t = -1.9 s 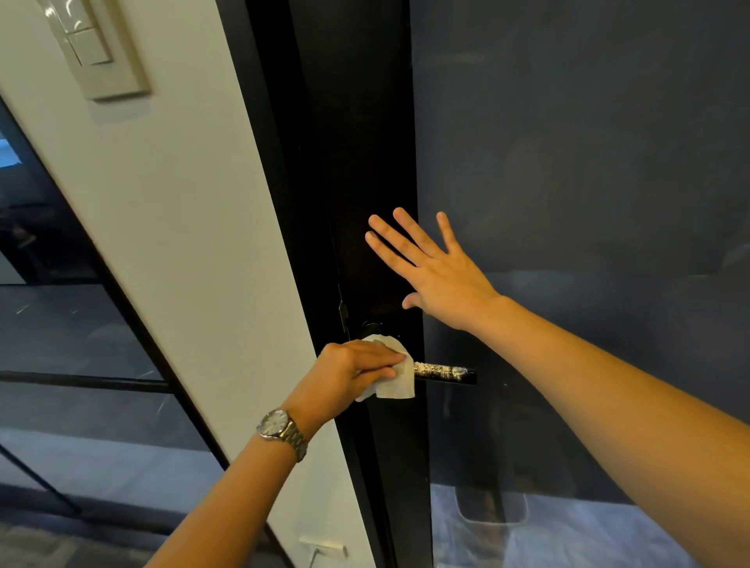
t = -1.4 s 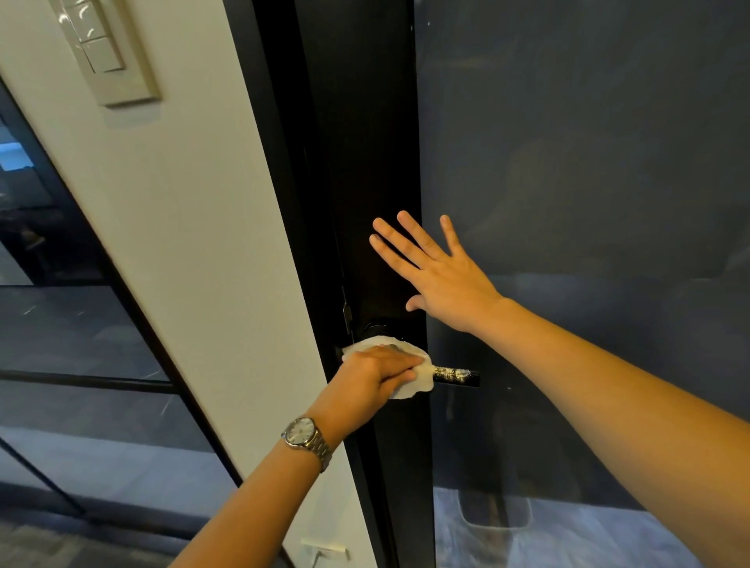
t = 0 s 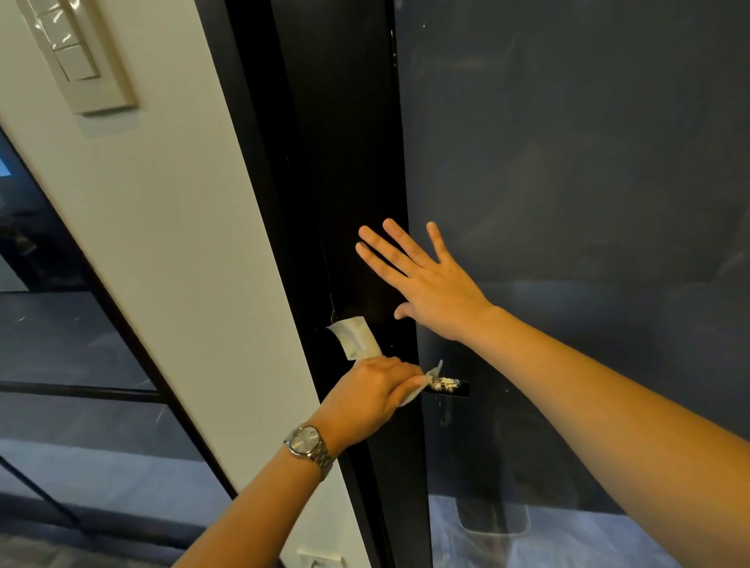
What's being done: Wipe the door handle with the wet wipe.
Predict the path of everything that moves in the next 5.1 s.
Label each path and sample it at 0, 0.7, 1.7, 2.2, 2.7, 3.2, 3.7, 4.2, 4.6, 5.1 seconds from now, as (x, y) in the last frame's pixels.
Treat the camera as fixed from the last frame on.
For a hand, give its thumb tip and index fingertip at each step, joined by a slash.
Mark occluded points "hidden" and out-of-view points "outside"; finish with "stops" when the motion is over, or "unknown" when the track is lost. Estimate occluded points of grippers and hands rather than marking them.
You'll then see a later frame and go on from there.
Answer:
white wet wipe: (366, 349) (389, 351) (487, 405) (444, 440) (450, 408) (405, 404) (386, 361) (383, 356) (396, 364) (379, 343)
left hand: (426, 375)/(429, 373) (450, 376)/(441, 383) (478, 395)/(473, 393) (479, 405)/(478, 394) (454, 381)/(452, 391) (410, 376)/(401, 384) (376, 338)/(376, 332) (363, 341)/(362, 341) (377, 362)/(379, 355) (362, 320)/(363, 315)

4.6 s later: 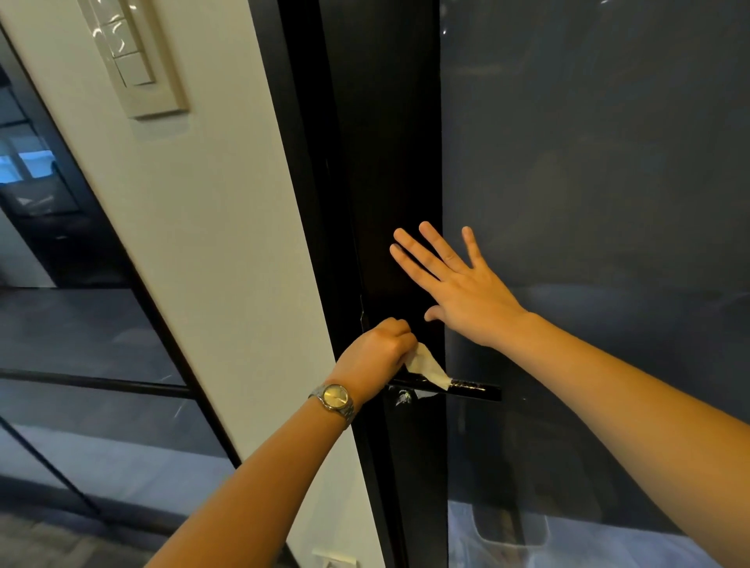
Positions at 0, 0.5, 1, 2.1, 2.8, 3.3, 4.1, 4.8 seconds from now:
white wet wipe: (424, 367) (408, 345) (394, 331) (377, 424) (379, 371) (377, 369) (411, 364) (401, 397)
left hand: (405, 364)/(407, 357) (391, 321)/(392, 317) (375, 341)/(385, 350) (372, 386)/(373, 385) (395, 394)/(399, 390) (390, 388)/(397, 375) (398, 393)/(406, 380) (411, 406)/(425, 396)
right hand: (432, 314)/(398, 242) (430, 315)/(397, 243) (428, 318)/(397, 245) (427, 360)/(458, 400) (433, 353)/(461, 398) (434, 353)/(462, 398) (434, 353)/(459, 396) (435, 351)/(454, 395)

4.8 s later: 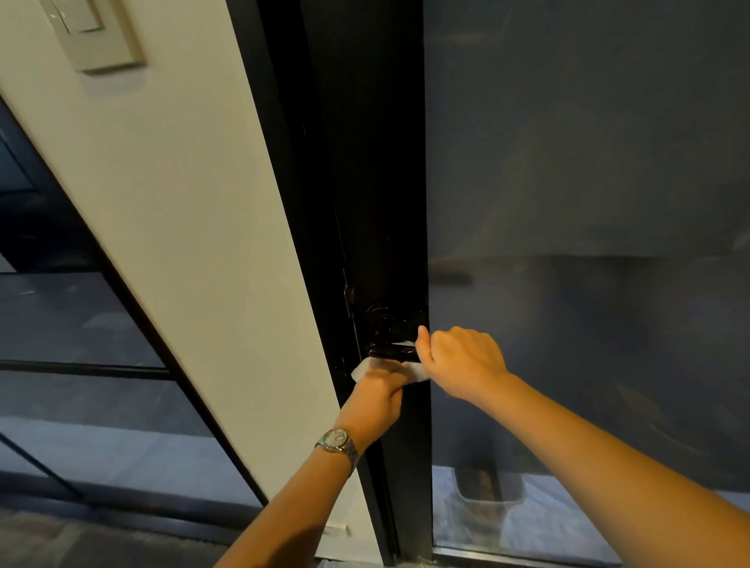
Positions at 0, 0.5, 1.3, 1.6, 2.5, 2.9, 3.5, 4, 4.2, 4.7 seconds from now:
white wet wipe: (387, 369) (410, 384) (368, 413) (379, 419) (392, 392) (387, 394) (373, 352) (372, 355) (373, 350) (373, 369)
left hand: (397, 378)/(411, 368) (400, 380)/(401, 372) (358, 407)/(361, 406) (362, 377)/(359, 388) (369, 360)/(366, 342) (364, 359)/(368, 339) (358, 305)/(361, 302) (358, 312)/(363, 300) (362, 302)/(365, 296) (352, 313)/(358, 309)

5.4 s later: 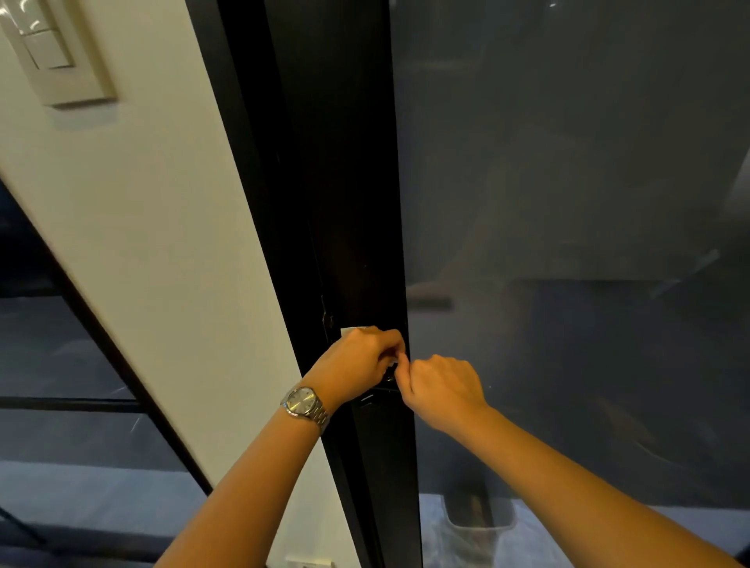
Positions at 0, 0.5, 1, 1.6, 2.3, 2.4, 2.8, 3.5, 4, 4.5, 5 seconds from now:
white wet wipe: (350, 334) (357, 346) (373, 365) (377, 372) (366, 329) (385, 335) (381, 330) (397, 351) (393, 358) (364, 381) (383, 397)
left hand: (393, 349)/(401, 347) (372, 340)/(358, 336) (353, 359)/(361, 356) (363, 373)/(375, 370) (356, 320)/(356, 317) (372, 328)/(374, 326) (372, 312)/(374, 308) (388, 364)/(396, 358) (384, 361)/(392, 358) (342, 377)/(334, 366) (369, 388)/(374, 380)

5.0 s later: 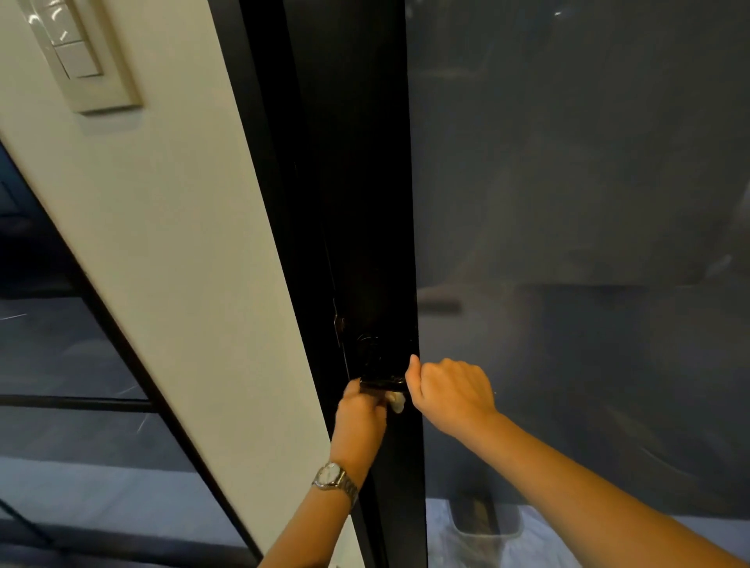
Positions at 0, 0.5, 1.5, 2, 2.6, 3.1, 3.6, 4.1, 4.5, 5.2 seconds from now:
white wet wipe: (393, 401) (370, 434) (394, 395) (396, 390) (378, 397) (361, 404) (366, 395) hidden hidden (397, 419)
left hand: (379, 392)/(383, 383) (375, 419)/(374, 430) (405, 462)/(408, 447) (382, 444)/(403, 423) (371, 405)/(368, 385) (364, 401)/(363, 393) (363, 405)/(358, 384) (364, 395)/(359, 375) (358, 397)/(357, 387) (386, 421)/(383, 410)

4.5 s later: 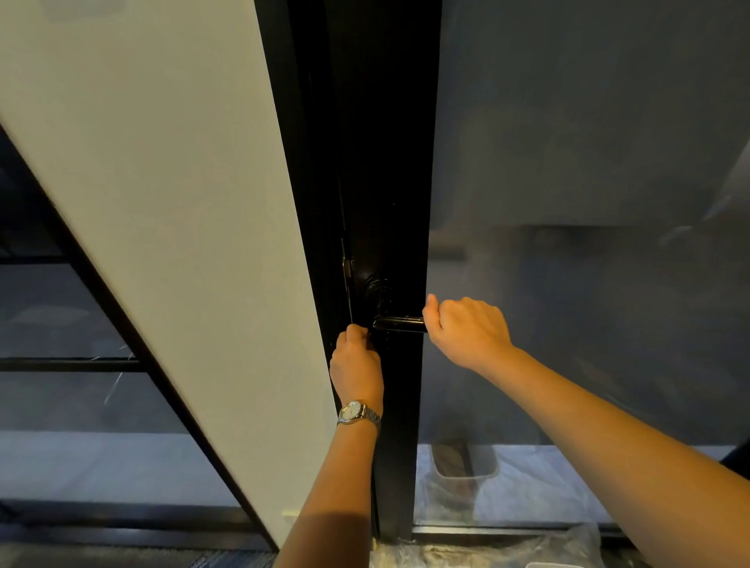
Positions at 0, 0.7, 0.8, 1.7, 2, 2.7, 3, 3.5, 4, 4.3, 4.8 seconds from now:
white wet wipe: hidden (400, 364) (405, 361) (389, 339) (391, 338) (395, 336) (400, 338) (397, 338) (392, 337) (393, 337) (367, 344)
left hand: (363, 342)/(361, 334) (390, 366)/(385, 357) (404, 363)/(402, 356) (398, 377)/(406, 362) (394, 384)/(407, 365) (405, 347)/(422, 322) (408, 365)/(428, 345) (407, 355)/(426, 328) (403, 349)/(418, 321) (404, 351)/(421, 324) (376, 353)/(368, 331)
right hand: (428, 293)/(453, 337) (427, 295)/(452, 342) (428, 295)/(452, 340) (432, 294)/(433, 320) (439, 297)/(429, 293) (447, 309)/(429, 284) (436, 300)/(445, 323) (436, 301)/(441, 327) (434, 295)/(447, 325) (438, 300)/(444, 315) (441, 304)/(436, 323)

